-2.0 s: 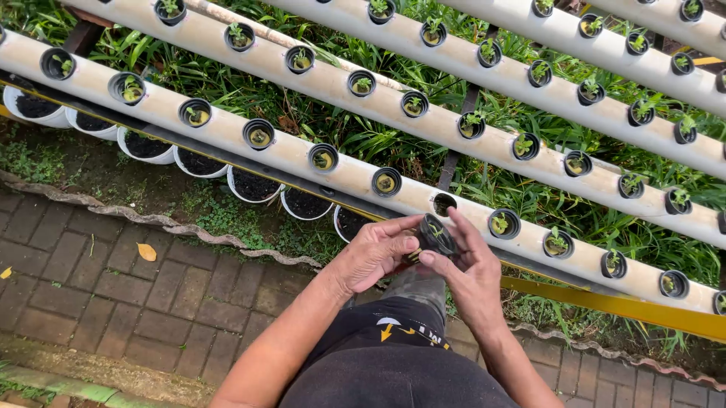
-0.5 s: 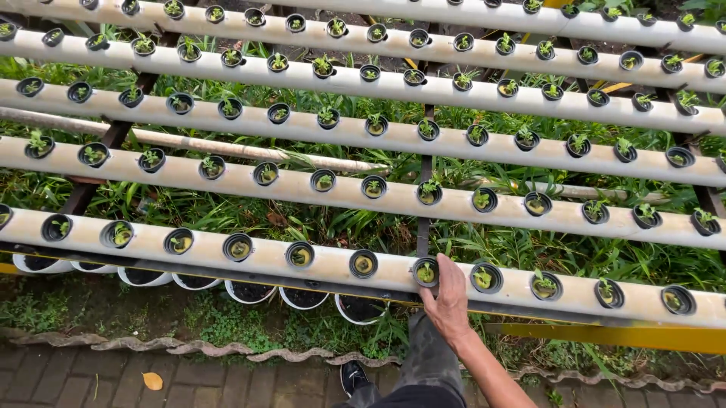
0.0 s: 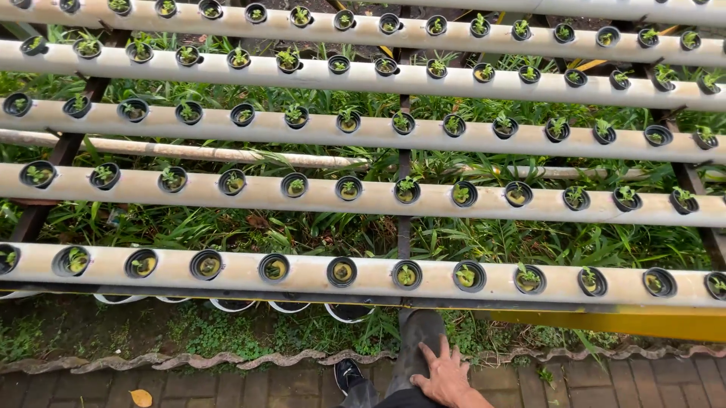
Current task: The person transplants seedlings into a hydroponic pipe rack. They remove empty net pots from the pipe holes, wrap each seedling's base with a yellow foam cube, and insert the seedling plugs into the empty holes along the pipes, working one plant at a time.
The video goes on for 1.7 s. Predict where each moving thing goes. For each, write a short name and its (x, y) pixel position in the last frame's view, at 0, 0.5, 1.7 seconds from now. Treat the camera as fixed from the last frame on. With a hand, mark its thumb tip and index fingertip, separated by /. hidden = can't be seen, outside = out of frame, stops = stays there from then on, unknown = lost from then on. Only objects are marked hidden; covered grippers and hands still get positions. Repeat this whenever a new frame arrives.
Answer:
right hand: (415, 380)/(421, 345) (393, 384)/(417, 351) (389, 386)/(420, 354)

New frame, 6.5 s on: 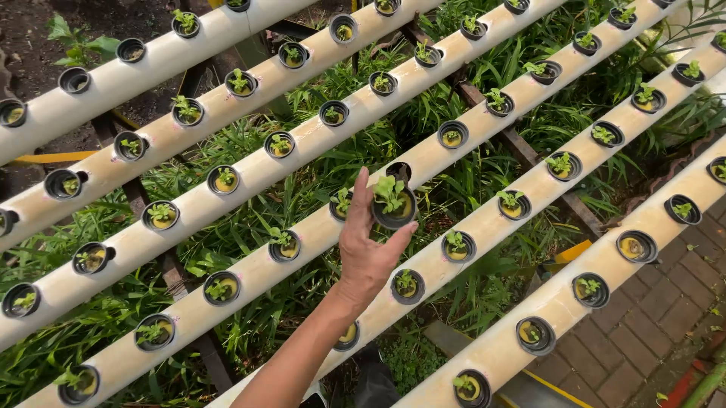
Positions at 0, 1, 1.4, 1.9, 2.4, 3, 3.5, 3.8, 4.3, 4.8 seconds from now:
black slotted net pot: (394, 206) outside outside outside outside outside outside outside stops
yellow foam strip: (397, 207) outside outside outside outside outside outside outside outside outside
leafy seedling with root plug: (389, 193) outside outside outside outside outside outside outside outside outside
left hand: (410, 228)/(359, 172) outside outside outside outside outside outside outside outside outside
right hand: (458, 407)/(453, 392) outside outside outside outside outside outside outside outside outside

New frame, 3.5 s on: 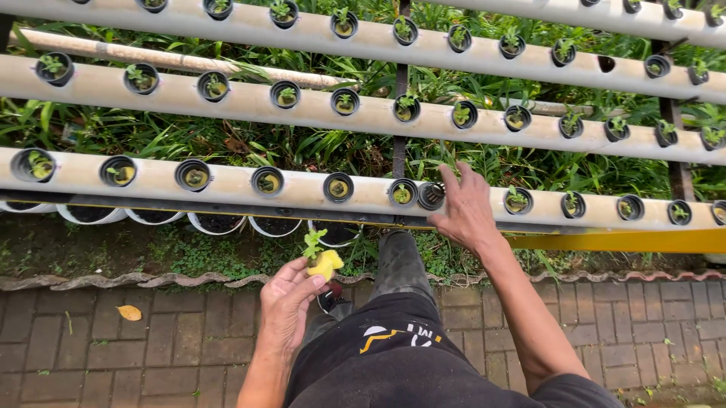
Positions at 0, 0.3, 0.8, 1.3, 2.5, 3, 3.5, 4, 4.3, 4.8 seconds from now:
yellow foam strip: (324, 264) (346, 264) (343, 262) (349, 257) (354, 253) (349, 262) (345, 261) (325, 270) (330, 267) (347, 250)
leafy seedling with root plug: (313, 243) (344, 240) (313, 259) (320, 264) (312, 272) (322, 277) (318, 273) (284, 282) (287, 278) (321, 260)
small gray-brown rockwool piece: hidden hidden hidden hidden hidden hidden hidden (376, 199) (370, 187) (356, 196)
left hand: (321, 279)/(316, 255) (332, 276)/(335, 248) (329, 272)/(334, 260) (331, 279)/(342, 274) (329, 284)/(337, 270) (340, 291)/(336, 272) (332, 286)/(333, 280) (297, 287)/(301, 280) (297, 287)/(304, 276) (329, 278)/(328, 266)
right hand: (433, 219)/(445, 168) (369, 272)/(365, 247) (358, 265)/(349, 251) (342, 280)/(339, 269) (347, 273)/(347, 264) (346, 285)/(344, 275) (345, 285)/(349, 277) (379, 202)/(377, 200) (372, 188)/(381, 184) (342, 276)/(339, 268)

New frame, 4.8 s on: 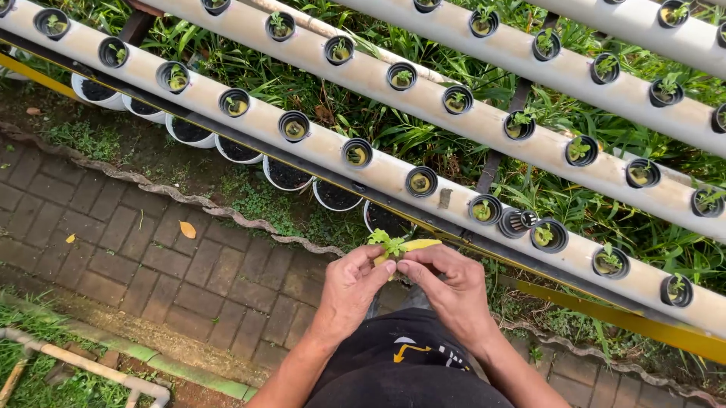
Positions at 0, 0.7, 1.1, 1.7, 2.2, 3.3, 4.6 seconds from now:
yellow foam strip: (416, 245) (388, 280) (390, 283) (390, 282) (393, 281) hidden (397, 276)
leafy seedling with root plug: (389, 245) (388, 252) (389, 253) (396, 249) (399, 249) (407, 258) (409, 258)
left hand: (389, 264)/(390, 254) (387, 268)/(394, 265) (392, 268)/(386, 285) (392, 265)/(403, 263) (394, 264)/(404, 252) (405, 272)/(408, 270) (405, 269)/(411, 261)
right hand: (406, 267)/(405, 258) (410, 265)/(408, 266) (410, 267)/(407, 269) (409, 271)/(407, 261) (413, 268)/(416, 258) (413, 272)/(415, 260) (421, 275)/(419, 267)

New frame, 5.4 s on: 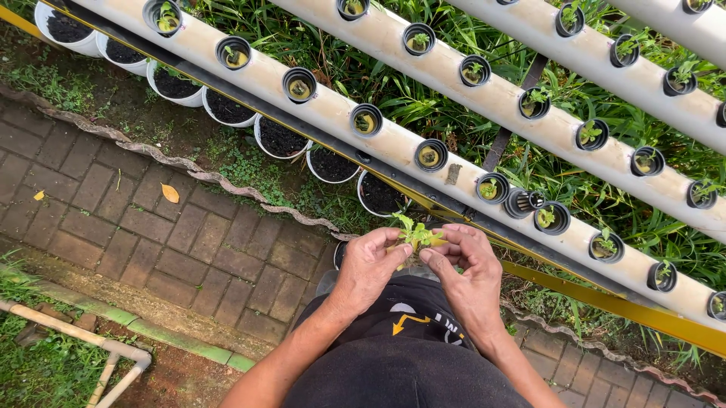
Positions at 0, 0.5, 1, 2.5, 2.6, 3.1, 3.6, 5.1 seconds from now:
yellow foam strip: (429, 239) (431, 233) (391, 217) (384, 214) (395, 215) (408, 218) (410, 218) (399, 231)
leafy seedling with root plug: (413, 235) (410, 235) (362, 217) (353, 218) (360, 217) (375, 220) (394, 221) (398, 218)
small seedling in rockwool sliver: hidden hidden (450, 212) (401, 148) stops
left hand: (408, 248)/(412, 239) (416, 253)/(416, 241) (371, 224)/(374, 217) (352, 236)/(361, 220) (360, 238)/(369, 222) (374, 239)/(382, 226) (396, 251)/(393, 229) (388, 222)/(397, 222)
right hand: (427, 255)/(437, 235) (428, 252)/(432, 247) (446, 215)/(445, 207) (402, 215)/(406, 198) (388, 239)/(389, 226) (392, 239)/(393, 235) (410, 241)/(404, 235) (409, 230)/(405, 230)

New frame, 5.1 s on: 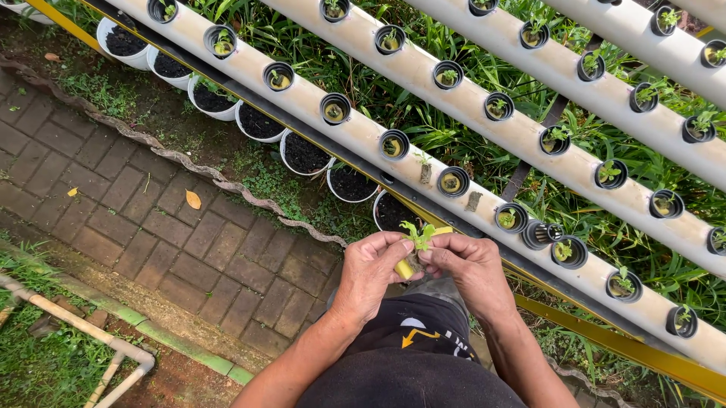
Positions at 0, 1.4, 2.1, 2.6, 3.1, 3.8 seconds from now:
yellow foam strip: (417, 252) (431, 188) (380, 183) (331, 222) (385, 224) (390, 236)
leafy seedling with root plug: (417, 239) (407, 196) (353, 185) (302, 227) (356, 226) (360, 238)
small gray-brown rockwool piece: (473, 201) (473, 201) (473, 201) (473, 201) (473, 201) (487, 206)
small loose green sprout: hidden hidden (504, 187) (439, 180) (434, 184) (434, 184)
left hand: (408, 241)/(416, 242) (401, 204)/(406, 201) (351, 192)/(358, 190) (308, 235)/(309, 230) (357, 240)/(359, 229) (359, 257)/(363, 239)
right hand: (427, 252)/(422, 251) (418, 214)/(414, 209) (499, 201)/(498, 198) (446, 192)/(449, 191) (478, 205)/(479, 199) (457, 214)/(462, 217)

